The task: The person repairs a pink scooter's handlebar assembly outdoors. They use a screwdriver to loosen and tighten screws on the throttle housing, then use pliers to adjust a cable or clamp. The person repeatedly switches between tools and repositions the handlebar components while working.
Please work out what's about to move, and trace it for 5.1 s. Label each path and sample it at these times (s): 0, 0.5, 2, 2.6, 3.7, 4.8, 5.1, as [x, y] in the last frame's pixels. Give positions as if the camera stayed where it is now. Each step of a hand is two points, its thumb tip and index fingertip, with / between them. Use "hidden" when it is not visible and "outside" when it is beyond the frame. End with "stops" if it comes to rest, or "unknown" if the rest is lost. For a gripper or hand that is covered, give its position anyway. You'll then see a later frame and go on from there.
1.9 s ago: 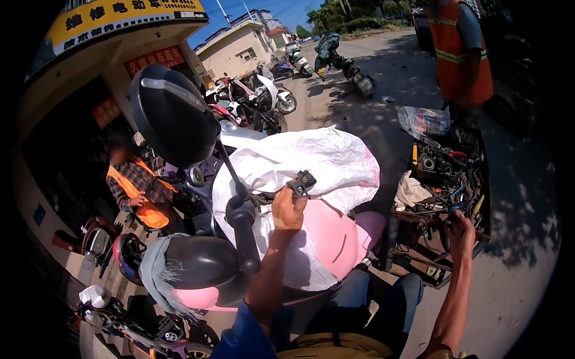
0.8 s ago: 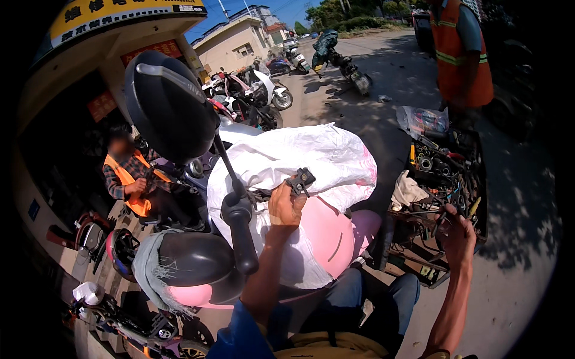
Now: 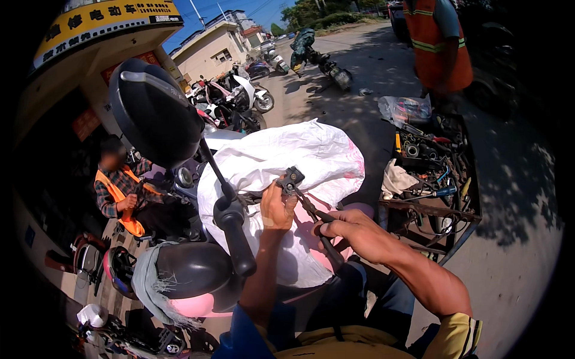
black handlebar control housing: [290, 180] [290, 179] [290, 178] [291, 179] [297, 180] [302, 183] [303, 183]
left hand: [298, 194]/[285, 175] [300, 195]/[285, 175] [301, 196]/[282, 171] [302, 195]/[285, 173] [307, 196]/[290, 174] [311, 201]/[294, 176] [310, 201]/[293, 175]
right hand: [324, 225]/[320, 238] [321, 221]/[325, 237] [319, 209]/[310, 223] [317, 213]/[314, 225] [314, 208]/[313, 220] [323, 211]/[323, 226] [326, 218]/[326, 226]

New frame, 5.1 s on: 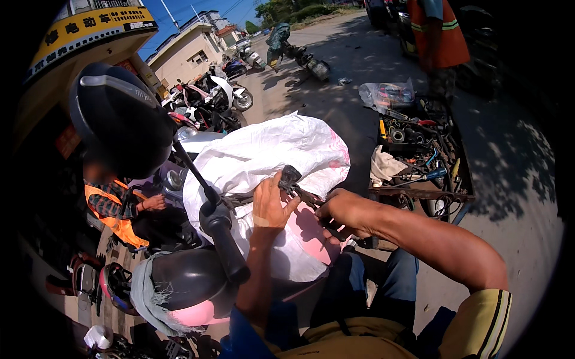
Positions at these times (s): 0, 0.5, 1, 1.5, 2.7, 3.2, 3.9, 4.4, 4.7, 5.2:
right hand: [316, 213]/[318, 221] [308, 216]/[308, 229] [316, 217]/[315, 232] [313, 216]/[312, 234] [306, 208]/[304, 225] [311, 211]/[312, 227] [309, 218]/[314, 229] [310, 215]/[315, 226] [309, 210]/[312, 228] [307, 212]/[309, 225]

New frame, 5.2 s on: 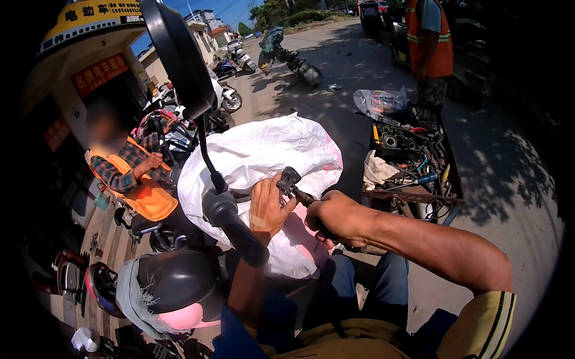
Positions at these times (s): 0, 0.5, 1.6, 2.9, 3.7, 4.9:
black handlebar control housing: [288, 180] [289, 181] [289, 179] [298, 202] [298, 202] [292, 202]
dark-handled long-nose pliers: [309, 201] [310, 203] [314, 210] [325, 266] [330, 298] [381, 237]
left hand: [297, 198]/[279, 173] [298, 199]/[279, 173] [299, 199]/[279, 170] [293, 246]/[288, 243] [288, 283]/[288, 285] [296, 227]/[289, 215]
right hand: [308, 211]/[311, 223] [310, 218]/[313, 223] [313, 223]/[312, 231] [338, 284]/[340, 287] [340, 305]/[340, 307] [379, 256]/[381, 252]

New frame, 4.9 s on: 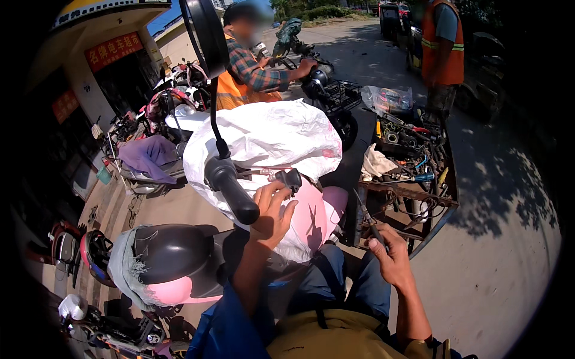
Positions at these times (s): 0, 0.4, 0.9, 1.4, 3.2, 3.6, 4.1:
black handlebar control housing: [288, 180] [291, 184] [288, 177] [283, 168] [282, 175] [278, 175] [288, 172]
dark-handled long-nose pliers: [371, 223] [379, 222] [390, 199] [410, 179] hidden [412, 173] [412, 173]
red-handled long-nose pliers: [419, 129] [419, 129] [419, 129] [419, 129] [423, 121] [400, 246] [406, 284]
left hand: [290, 206]/[284, 192] [293, 204]/[286, 170] [286, 198]/[282, 164] [293, 189]/[273, 158] [287, 193]/[268, 166] [284, 190]/[263, 162] [288, 183]/[278, 158]
right hand: [368, 242]/[370, 239] [376, 238]/[380, 236] [386, 221]/[391, 218] [405, 194]/[409, 188] [423, 127]/[429, 127] [394, 250]/[390, 247] [402, 297]/[391, 297]

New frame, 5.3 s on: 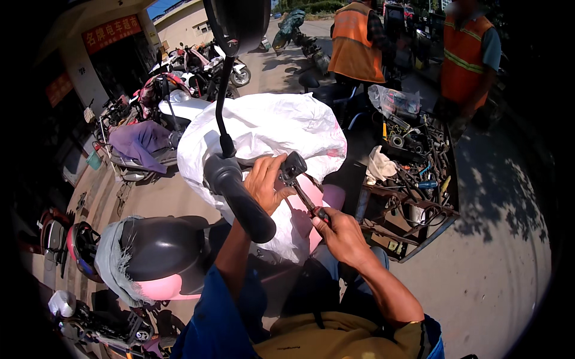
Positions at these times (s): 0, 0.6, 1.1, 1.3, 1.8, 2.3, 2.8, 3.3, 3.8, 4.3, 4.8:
black handlebar control housing: [291, 168] [291, 168] [292, 165] [288, 167] [297, 168] [295, 168] [296, 159] [275, 151] [271, 149] [276, 145] [283, 147]
red-handled long-nose pliers: [312, 206] [312, 209] [309, 206] [305, 207] [313, 206] [312, 206] [327, 209] [301, 203] [298, 187] [297, 193] [303, 194]
left hand: [300, 193]/[282, 155] [299, 195]/[280, 155] [295, 164]/[287, 154] [291, 149]/[285, 160] [303, 144]/[288, 162] [299, 143]/[286, 161] [293, 130]/[279, 153] [273, 120]/[278, 148] [264, 120]/[273, 147] [269, 116]/[277, 142] [276, 119]/[283, 142]
right hand: [316, 220]/[320, 219] [309, 219]/[311, 219] [306, 220]/[310, 218] [299, 220]/[304, 218] [308, 216]/[315, 215] [308, 215]/[316, 214] [317, 216]/[315, 221] [302, 208]/[293, 212] [302, 199]/[299, 204] [298, 199]/[285, 204] [307, 194]/[296, 203]

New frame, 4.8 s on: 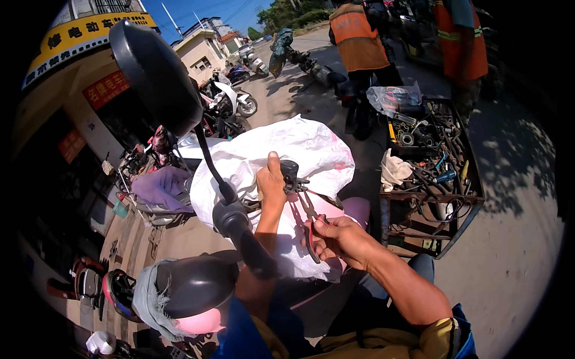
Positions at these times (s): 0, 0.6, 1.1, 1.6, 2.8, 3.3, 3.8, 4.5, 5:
black handlebar control housing: [289, 175] [295, 178] [292, 179] [278, 178] stops
red-handled long-nose pliers: [313, 220] [325, 213] [323, 208] [309, 206] [319, 193] [317, 194] [316, 196] [316, 201] [316, 201]
left hand: [275, 150]/[290, 169] [283, 159]/[288, 167] [280, 162]/[283, 170] [292, 165]/[278, 168] [282, 166]/[274, 167] [279, 168]/[272, 169] stops
right hand: [318, 219]/[309, 229] [321, 225]/[328, 236] [321, 222]/[333, 226] [312, 215]/[319, 218] [339, 212]/[338, 211] [332, 215]/[334, 209] [320, 220]/[324, 206] [326, 222]/[328, 216] [324, 220]/[328, 214]

